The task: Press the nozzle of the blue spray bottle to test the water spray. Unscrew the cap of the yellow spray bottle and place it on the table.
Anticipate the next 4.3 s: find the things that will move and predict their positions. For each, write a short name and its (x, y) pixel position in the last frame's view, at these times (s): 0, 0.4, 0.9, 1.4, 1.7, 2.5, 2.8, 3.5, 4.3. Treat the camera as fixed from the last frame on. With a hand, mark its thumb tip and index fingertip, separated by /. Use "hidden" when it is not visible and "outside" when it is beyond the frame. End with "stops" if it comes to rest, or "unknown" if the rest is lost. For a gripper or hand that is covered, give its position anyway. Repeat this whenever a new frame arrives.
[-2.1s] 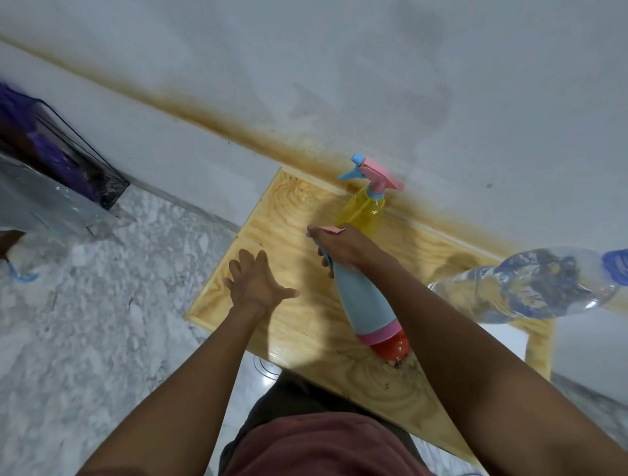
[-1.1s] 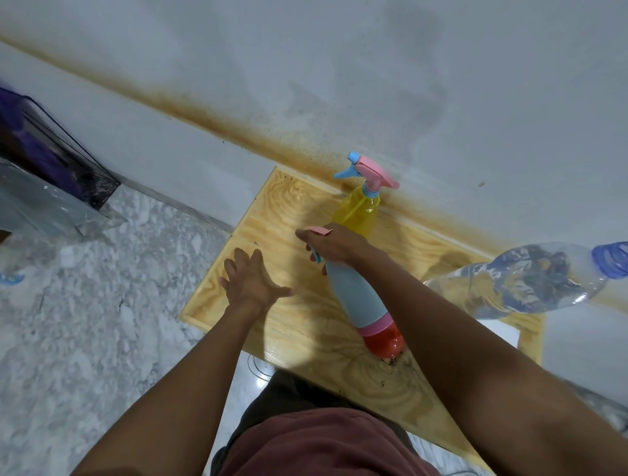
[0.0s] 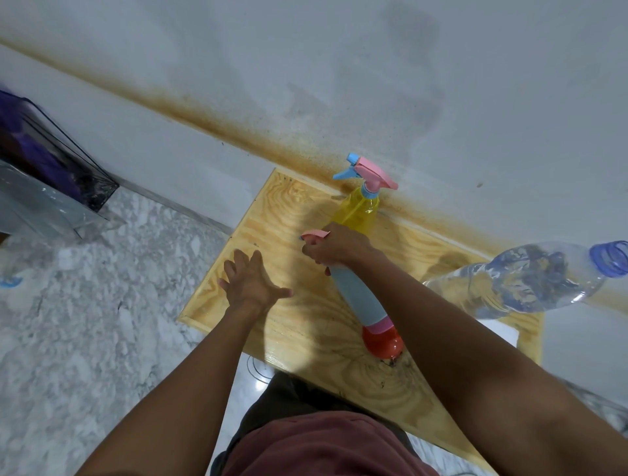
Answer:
blue spray bottle: (356, 292) (355, 293) (355, 295) (355, 297) (348, 290) (297, 218) (302, 184) stops
yellow spray bottle body: (356, 214) (356, 214) (356, 214) (356, 214) (356, 214) (356, 214) (355, 212) (363, 217) (356, 273)
pink and blue spray cap of the yellow bottle: (369, 173) (369, 173) (369, 173) (369, 173) (369, 173) (369, 173) (369, 177) (382, 174) (377, 183)
left hand: (295, 291)/(259, 255) (295, 291)/(258, 255) (295, 291)/(258, 254) (295, 292)/(259, 255) (306, 287)/(279, 256) (309, 226)/(288, 201) (314, 195)/(296, 170) (332, 226)/(303, 197) (370, 275)/(359, 229)
right hand: (304, 246)/(315, 247) (302, 244)/(316, 245) (301, 246)/(317, 246) (300, 247)/(316, 248) (307, 239)/(314, 237) (369, 216)/(378, 208) (354, 193)/(372, 187) (363, 197)/(381, 187) (366, 211)/(364, 193)

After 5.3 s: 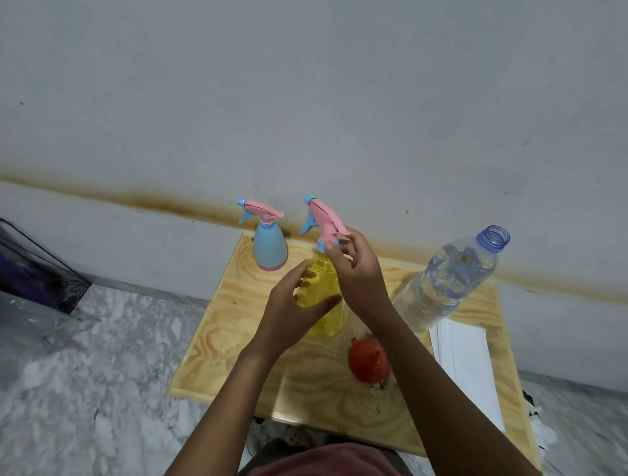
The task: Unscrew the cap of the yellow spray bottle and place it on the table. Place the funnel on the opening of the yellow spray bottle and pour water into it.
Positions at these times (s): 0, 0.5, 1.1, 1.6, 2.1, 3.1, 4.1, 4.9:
yellow spray bottle body: (322, 292) (324, 297) (321, 305) (316, 317) (316, 318) (324, 320) (329, 332) (329, 332)
pink and blue spray cap of the yellow bottle: (326, 220) (321, 229) (359, 216) (334, 238) (325, 283) (355, 290) stops
red funnel: (369, 360) (369, 360) (369, 360) (369, 360) (369, 360) (369, 359) (359, 319) (335, 296)
left hand: (340, 298)/(326, 261) (342, 304)/(324, 265) (333, 323)/(317, 286) (330, 334)/(312, 301) (331, 336)/(312, 301) (342, 333)/(321, 304) (349, 310)/(355, 296) (318, 280)/(321, 303)
right hand: (329, 241)/(329, 229) (325, 252)/(335, 232) (356, 240)/(360, 225) (344, 251)/(347, 241) (334, 287)/(336, 283) (371, 361)/(382, 343) (374, 288)/(367, 287) (358, 292)/(353, 284)

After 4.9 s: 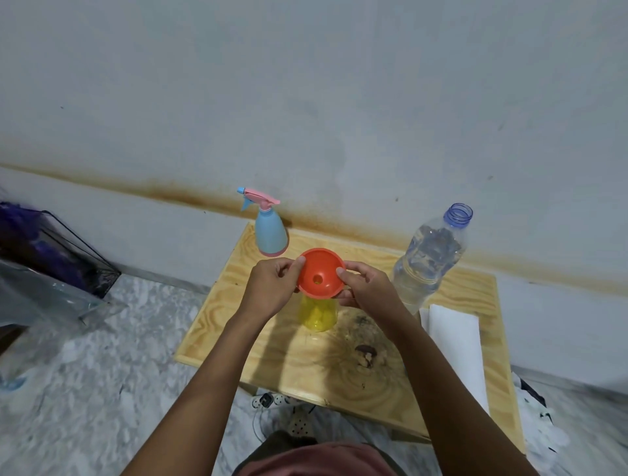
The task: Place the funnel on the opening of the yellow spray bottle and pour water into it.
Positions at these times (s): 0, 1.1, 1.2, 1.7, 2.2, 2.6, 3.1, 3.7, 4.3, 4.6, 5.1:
large clear plastic water bottle: (429, 258) (429, 258) (429, 258) (427, 265) (429, 264) (431, 262) (415, 331) (423, 365) stops
left hand: (302, 257)/(305, 278) (301, 264)/(302, 249) (299, 264)/(302, 250) (295, 269)/(297, 255) (300, 272)/(296, 255) stops
right hand: (337, 268)/(336, 263) (428, 287)/(462, 270) (421, 277)/(470, 250) (413, 257)/(456, 225) (418, 251)/(459, 222) (417, 241)/(452, 192) (391, 284)/(396, 239) (375, 302)/(365, 272) (368, 301)/(357, 277) (367, 300)/(356, 279) (363, 296)/(354, 280)

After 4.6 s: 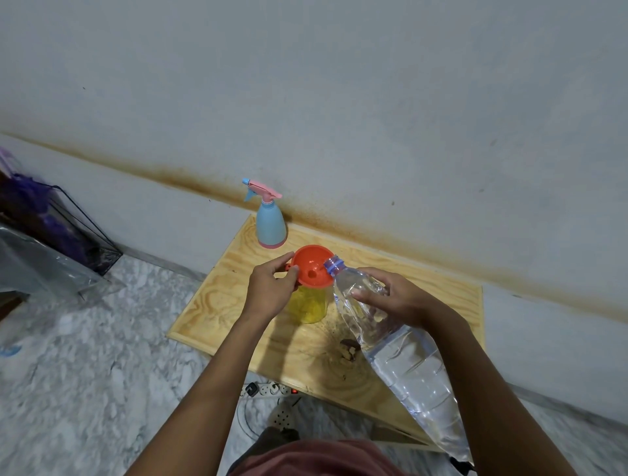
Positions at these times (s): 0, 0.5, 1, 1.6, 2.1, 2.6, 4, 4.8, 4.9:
large clear plastic water bottle: (402, 360) (401, 359) (401, 359) (401, 356) (396, 353) (382, 323) (415, 256) (418, 252) (418, 252)
right hand: (353, 291)/(345, 273) (349, 288)/(342, 273) (347, 287)/(340, 272) (349, 286)/(344, 272) (347, 290)/(340, 269) (360, 288)/(364, 249) (408, 239)/(449, 219) (331, 255)/(327, 254) (332, 256)/(328, 255)

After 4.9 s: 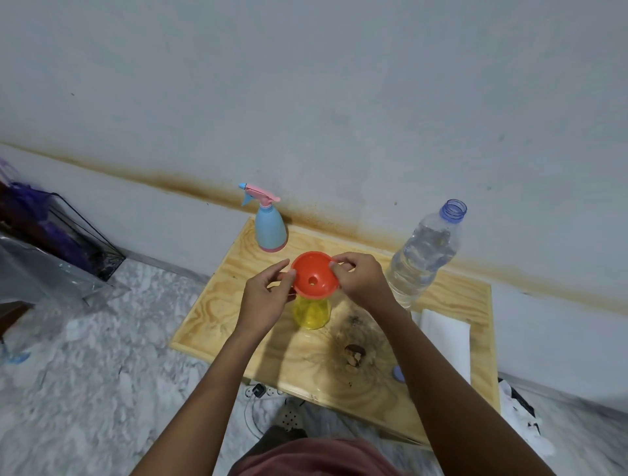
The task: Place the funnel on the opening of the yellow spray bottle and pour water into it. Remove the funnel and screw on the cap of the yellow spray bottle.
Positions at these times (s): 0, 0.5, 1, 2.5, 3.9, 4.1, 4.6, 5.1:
yellow spray bottle body: (311, 311) (311, 300) (312, 301) (314, 300) (294, 281) (295, 283) (298, 280) (297, 277)
pink and blue spray cap of the yellow bottle: (325, 271) (325, 271) (325, 271) (326, 260) (314, 234) (312, 230) (313, 222) (325, 222)
red funnel: (315, 275) (341, 269) (362, 310) (350, 314) stops
left hand: (291, 270)/(289, 258) (323, 307)/(314, 275) (323, 308)/(314, 278) (327, 313)/(314, 283) (310, 279)/(299, 254) (313, 280)/(303, 249) (316, 275)/(309, 250) (317, 274)/(308, 242)
right hand: (333, 262)/(329, 261) (369, 271)/(368, 267) (379, 338)/(378, 334) (330, 260)/(336, 256) (295, 244)/(301, 232) (291, 245)/(306, 238) (303, 241)/(302, 232) (298, 243)/(303, 231)

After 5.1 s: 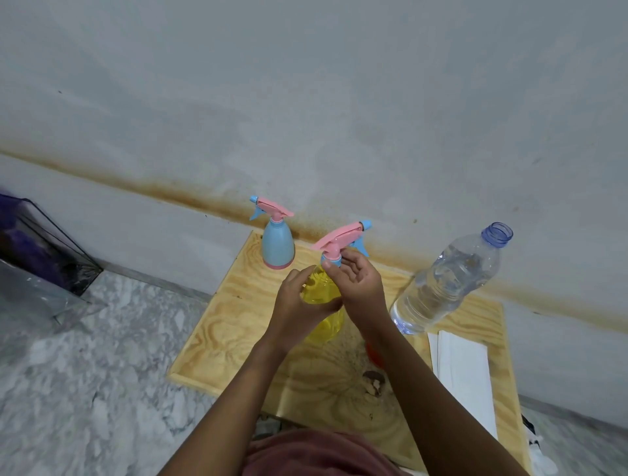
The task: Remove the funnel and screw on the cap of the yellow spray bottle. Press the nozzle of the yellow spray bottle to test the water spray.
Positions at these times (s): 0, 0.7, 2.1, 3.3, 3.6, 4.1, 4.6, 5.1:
yellow spray bottle body: (322, 302) (325, 303) (364, 361) (351, 331) (338, 300) (326, 261) (322, 244) (321, 244)
pink and blue spray cap of the yellow bottle: (341, 238) (326, 243) (320, 290) (340, 269) (346, 251) (330, 223) (327, 215) (328, 214)
left hand: (345, 298)/(333, 263) (342, 297)/(336, 274) (283, 339)/(248, 315) (329, 348)/(315, 298) (353, 314)/(336, 277) (336, 272)/(318, 248) (329, 255)/(328, 234) (335, 256)/(317, 241)
right hand: (325, 264)/(329, 251) (328, 260)/(327, 244) (307, 290)/(306, 299) (323, 273)/(325, 274) (328, 258)/(332, 247) (324, 237)/(334, 227) (324, 227)/(331, 219) (329, 225)/(335, 222)

